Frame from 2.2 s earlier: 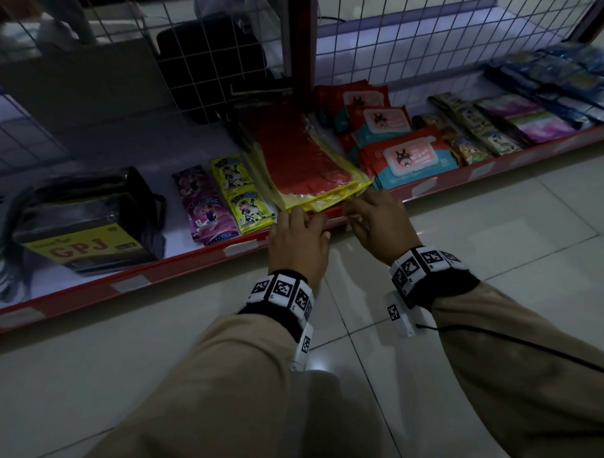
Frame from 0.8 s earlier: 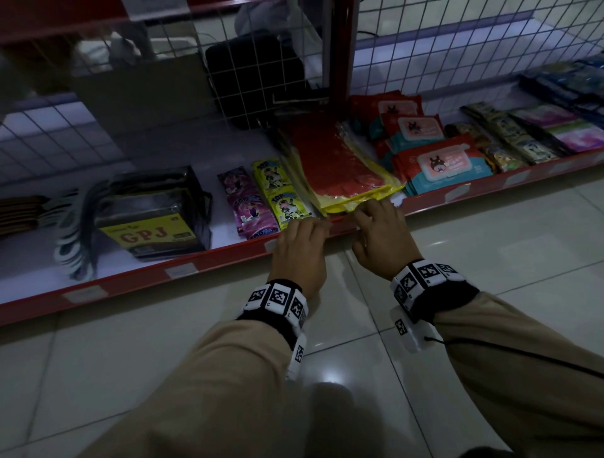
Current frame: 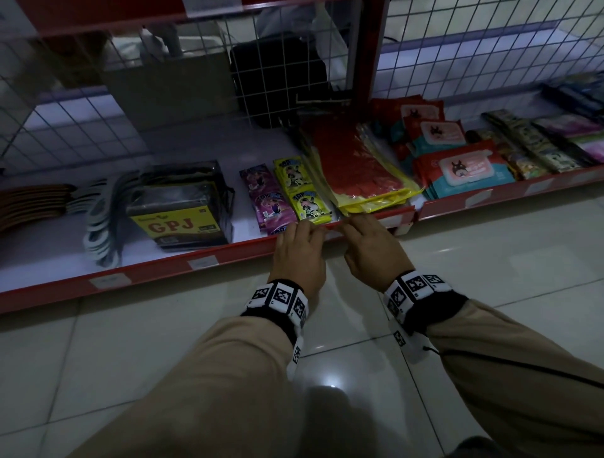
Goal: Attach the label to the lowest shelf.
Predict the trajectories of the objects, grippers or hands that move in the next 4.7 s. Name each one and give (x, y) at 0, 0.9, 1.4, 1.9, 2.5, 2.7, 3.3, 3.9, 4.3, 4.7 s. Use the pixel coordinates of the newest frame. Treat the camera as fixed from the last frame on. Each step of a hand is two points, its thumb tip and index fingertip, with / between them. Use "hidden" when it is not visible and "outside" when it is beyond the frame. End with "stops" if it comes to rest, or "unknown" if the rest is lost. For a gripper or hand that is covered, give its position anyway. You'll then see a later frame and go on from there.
left hand: (316, 250)/(323, 228) (320, 247)/(321, 228) (318, 229)/(314, 229) (318, 231)/(314, 228) (312, 239)/(314, 222) (313, 241)/(314, 229) (317, 237)/(314, 230) (297, 245)/(311, 230) (280, 253)/(289, 232) (280, 261)/(287, 237)
right hand: (354, 252)/(340, 230) (343, 237)/(341, 229) (333, 223)/(334, 222) (337, 224)/(328, 210) (345, 225)/(337, 221) (344, 228)/(340, 223) (346, 234)/(341, 226) (346, 242)/(339, 225) (329, 252)/(323, 234) (330, 250)/(313, 236)

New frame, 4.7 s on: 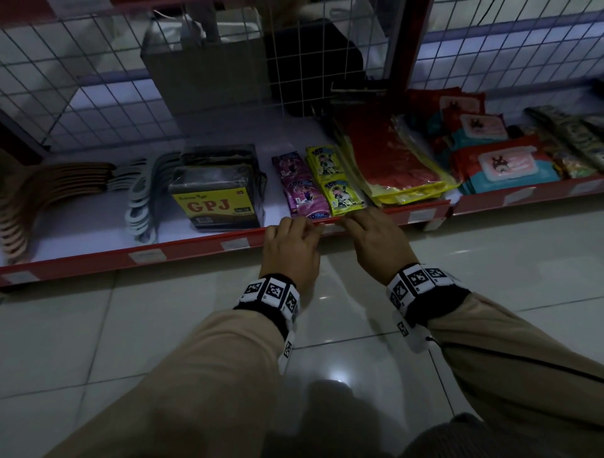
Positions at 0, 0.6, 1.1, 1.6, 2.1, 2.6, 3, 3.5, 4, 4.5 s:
small white price label: (332, 229) (332, 229) (329, 206) (323, 221) (322, 224) (325, 227) (323, 230) (317, 220) (315, 232) (315, 233)
left hand: (311, 247)/(318, 224) (313, 245)/(316, 224) (318, 224)/(311, 219) (314, 225)/(309, 227) (314, 229)/(310, 228) (316, 228)/(310, 227) (314, 233)/(309, 227) (299, 227)/(297, 221) (301, 231)/(299, 227) (296, 233)/(298, 228)
right hand: (361, 239)/(344, 224) (344, 234)/(343, 225) (343, 216)/(343, 210) (330, 215)/(327, 200) (337, 220)/(340, 213) (337, 226)/(342, 223) (334, 224)/(327, 205) (336, 216)/(332, 213) (331, 233)/(331, 224) (334, 232)/(331, 224)

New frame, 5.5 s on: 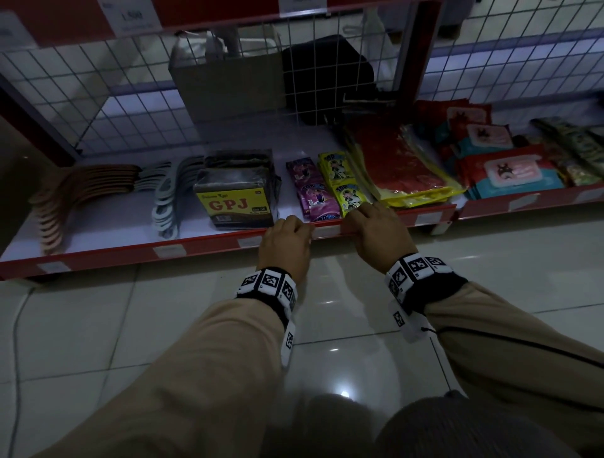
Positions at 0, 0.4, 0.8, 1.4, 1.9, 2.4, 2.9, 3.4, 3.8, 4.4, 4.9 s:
left hand: (305, 238)/(310, 226) (308, 246)/(309, 232) (365, 157)/(359, 148) outside outside outside outside outside outside outside outside
right hand: (362, 235)/(353, 221) (373, 233)/(365, 215) (444, 139)/(438, 125) outside outside outside outside outside outside outside outside

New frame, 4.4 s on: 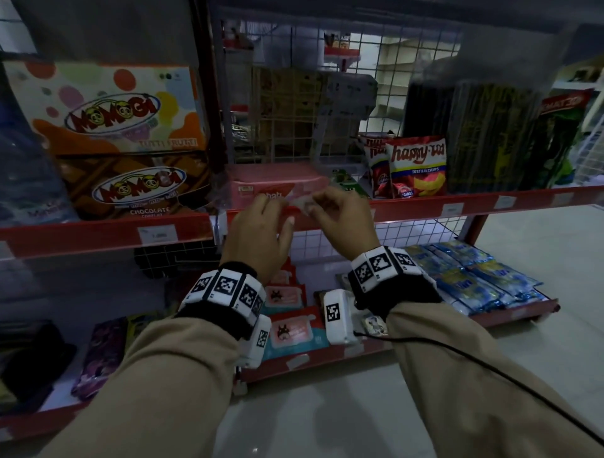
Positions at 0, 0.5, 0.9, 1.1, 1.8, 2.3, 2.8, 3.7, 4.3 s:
small white price label: (300, 198) (303, 199) (303, 200) (299, 193) (295, 217) (294, 224) (296, 222) (285, 222) (285, 222)
small white price label: hidden hidden hidden hidden hidden hidden hidden (363, 214) (347, 203)
left hand: (290, 217)/(285, 203) (285, 209)/(284, 207) (287, 216)/(280, 207) (283, 215)/(276, 210) (281, 214)/(278, 211) (281, 218)/(277, 219) (287, 220)/(284, 206) (344, 229)/(334, 214) (338, 209)/(331, 207)
right hand: (310, 204)/(308, 203) (303, 199)/(305, 187) (315, 191)/(311, 186) (315, 189)/(311, 184) (306, 217)/(304, 211) (305, 220)/(303, 216) (323, 220)/(319, 210) (359, 219)/(358, 209) (353, 209)/(354, 196)

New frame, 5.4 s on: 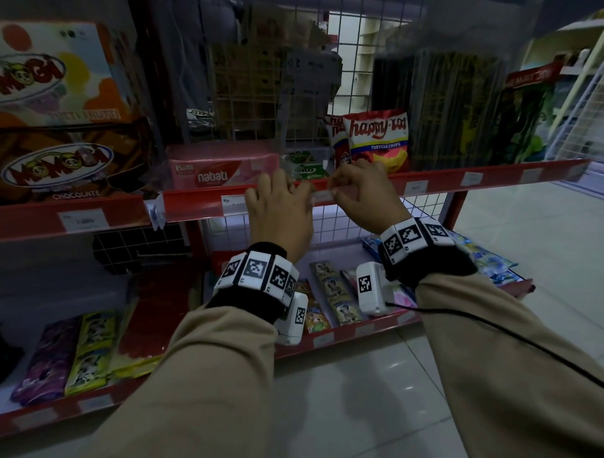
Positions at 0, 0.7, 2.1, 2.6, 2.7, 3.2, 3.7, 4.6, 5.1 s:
left hand: (305, 199)/(305, 192) (301, 193)/(299, 189) (301, 363)/(305, 337) (303, 366)/(305, 337) (304, 367)/(305, 336) (303, 361)/(305, 338) (302, 360)/(305, 341) (302, 337)/(299, 334) (304, 341)/(301, 337)
right hand: (335, 190)/(330, 183) (341, 190)/(334, 184) (340, 355)/(330, 340) (335, 358)/(329, 337) (332, 356)/(328, 336) (331, 353)/(327, 335) (329, 355)/(327, 341) (320, 335)/(320, 330) (323, 330)/(316, 327)

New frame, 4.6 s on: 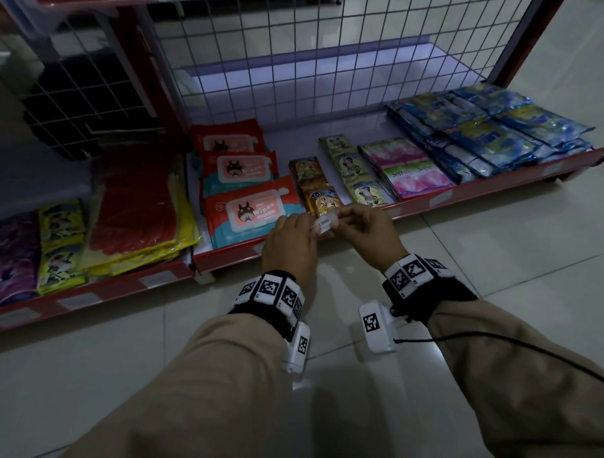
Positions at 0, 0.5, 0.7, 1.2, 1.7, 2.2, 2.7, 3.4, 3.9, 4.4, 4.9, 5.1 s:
small white price label: (325, 223) (327, 222) (332, 218) (339, 227) stops
left hand: (314, 225)/(310, 222) (317, 229)/(312, 225) (320, 230)/(314, 218) (323, 234)/(319, 221) (322, 235)/(319, 222) (323, 235)/(321, 225) (313, 238)/(316, 222) (256, 270)/(263, 239) (237, 283)/(235, 251) (239, 293)/(231, 250) (240, 294)/(234, 250) (238, 286)/(232, 251)
right hand: (337, 222)/(336, 216) (340, 216)/(332, 213) (353, 212)/(344, 208) (354, 224)/(348, 212) (354, 229)/(349, 220) (357, 233)/(351, 222) (354, 236)/(350, 219) (313, 253)/(307, 230) (281, 255)/(283, 234) (268, 253)/(270, 243) (271, 258)/(275, 239) (266, 256)/(271, 239)

